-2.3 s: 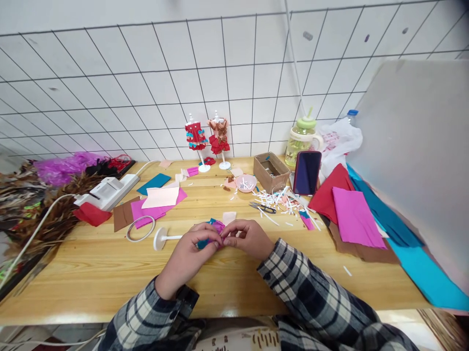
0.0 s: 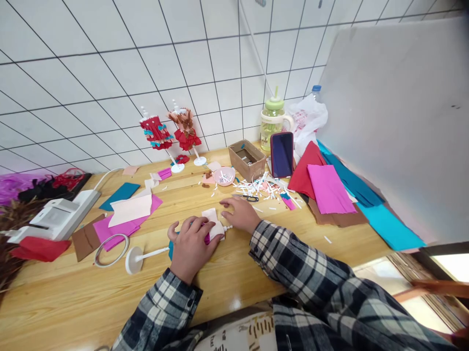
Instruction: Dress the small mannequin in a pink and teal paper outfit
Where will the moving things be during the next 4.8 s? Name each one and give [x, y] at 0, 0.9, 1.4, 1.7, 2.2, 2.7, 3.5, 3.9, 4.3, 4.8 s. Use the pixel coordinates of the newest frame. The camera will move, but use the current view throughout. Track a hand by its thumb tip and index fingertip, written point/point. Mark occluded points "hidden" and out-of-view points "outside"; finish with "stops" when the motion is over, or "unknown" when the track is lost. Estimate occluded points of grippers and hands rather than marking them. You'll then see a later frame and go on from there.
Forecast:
left hand: [220, 233]/[216, 226] [216, 233]/[213, 229] [217, 233]/[210, 228] [217, 234]/[210, 229] [207, 216]/[207, 213] [205, 214]/[209, 214] [210, 212]/[209, 216] [210, 215]/[209, 218] [217, 239]/[214, 226] [215, 236]/[216, 225]
right hand: [221, 214]/[219, 204] [217, 220]/[214, 219] [218, 225]/[215, 224] [219, 218]/[216, 216] [218, 216]/[216, 213] [221, 214]/[214, 214] [215, 217]/[213, 212] [217, 217]/[214, 217] [218, 222]/[215, 221] [221, 226]/[214, 225]

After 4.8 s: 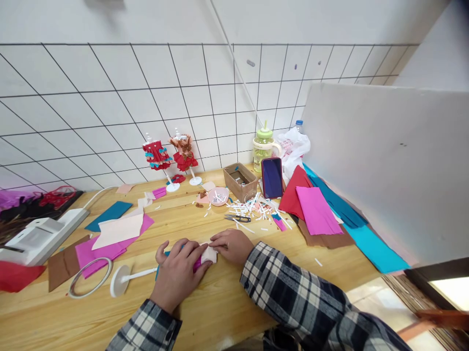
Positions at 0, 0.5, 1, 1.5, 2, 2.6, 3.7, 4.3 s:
small white mannequin in pink and teal paper dress: [197, 261] [199, 261] [172, 252] [142, 248] [161, 246] [168, 242] [164, 243] [169, 242]
left hand: [207, 260]/[208, 248] [206, 260]/[210, 248] [187, 253]/[191, 241] [128, 264]/[127, 233] [153, 227]/[152, 210] [165, 225]/[162, 206] [141, 228]/[151, 205] [163, 230]/[163, 212]
right hand: [213, 249]/[207, 248] [217, 254]/[210, 240] [202, 233]/[196, 223] [152, 207]/[143, 210] [144, 213]/[133, 209] [167, 225]/[170, 211] [163, 223]/[166, 203] [144, 222]/[158, 208]

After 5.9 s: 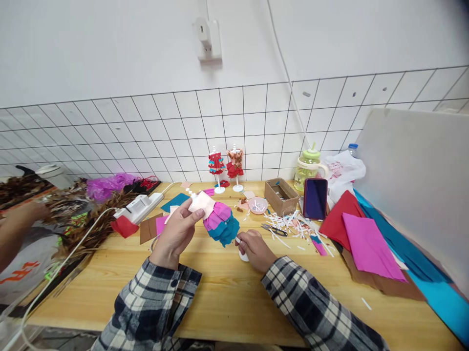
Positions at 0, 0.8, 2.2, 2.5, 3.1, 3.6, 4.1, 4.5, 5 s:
small white mannequin in pink and teal paper dress: [218, 216] [204, 215] [209, 212] [208, 213] [189, 221] [188, 231] [185, 218] [194, 220] [199, 220]
right hand: [240, 242]/[237, 248] [221, 216]/[219, 220] [219, 225]/[219, 223] [219, 226]/[217, 224] [225, 232]/[220, 211] [229, 223]/[227, 228] [236, 218]/[234, 196] [226, 221]/[220, 220] [227, 221]/[221, 217]

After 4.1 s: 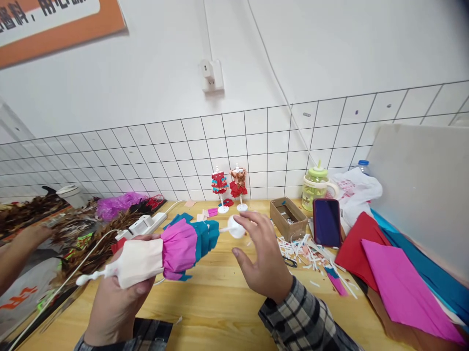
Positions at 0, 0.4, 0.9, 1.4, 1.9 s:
small white mannequin in pink and teal paper dress: [180, 248] [189, 250] [195, 250] [196, 256] [189, 268]
left hand: [150, 282]/[143, 235] [166, 285]/[154, 244] [173, 283]/[161, 245] [172, 286]/[162, 249] [157, 290]/[154, 244]
right hand: [235, 249]/[232, 223] [223, 253]/[218, 250] [224, 253]/[219, 246] [230, 249]/[221, 260] [229, 259]/[230, 263]

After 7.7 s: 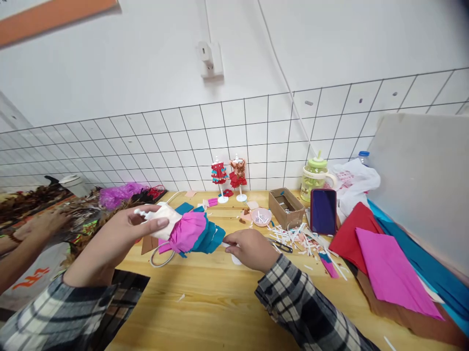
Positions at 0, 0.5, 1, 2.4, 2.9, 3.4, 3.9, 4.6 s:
small white mannequin in pink and teal paper dress: [188, 232] [201, 216] [233, 217] [235, 223] [235, 222] [235, 223] [239, 219] [243, 218]
thin white tape roll: [162, 255] [162, 255] [162, 255] [162, 255] [162, 255] [162, 255] [162, 253] [166, 243]
left hand: [168, 220]/[166, 211] [185, 202]/[179, 192] [204, 214]/[201, 203] [244, 209]/[236, 189] [240, 209]/[229, 187] [241, 210]/[233, 192] [193, 236]/[192, 231] [173, 247]/[173, 248]
right hand: [227, 249]/[221, 246] [229, 251]/[226, 250] [237, 241]/[235, 241] [233, 243]/[231, 245] [233, 243]/[231, 243] [233, 243]/[231, 243] [242, 236]/[241, 241] [283, 262]/[279, 254]

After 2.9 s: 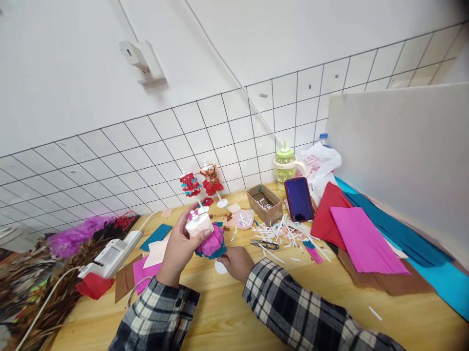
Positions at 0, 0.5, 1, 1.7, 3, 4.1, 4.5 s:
small white mannequin in pink and teal paper dress: [213, 240] [213, 241] [221, 232] [222, 231] [222, 231] [227, 227] [222, 225]
thin white tape roll: [141, 292] [141, 292] [137, 299] [141, 285] [168, 278] hidden hidden
small black thread snips: [266, 245] [266, 245] [266, 245] [266, 245] [262, 256] [260, 254] [271, 242]
left hand: [211, 228]/[197, 204] [212, 229]/[204, 208] [174, 265]/[172, 259] [152, 285]/[152, 286] [177, 284]/[180, 282] [233, 248]/[231, 245] [229, 245]/[229, 245]
right hand: [218, 259]/[216, 260] [218, 259]/[217, 259] [227, 249]/[228, 253] [271, 264]/[267, 256] [271, 261]/[255, 251] [267, 258]/[258, 253] [272, 246]/[270, 239]

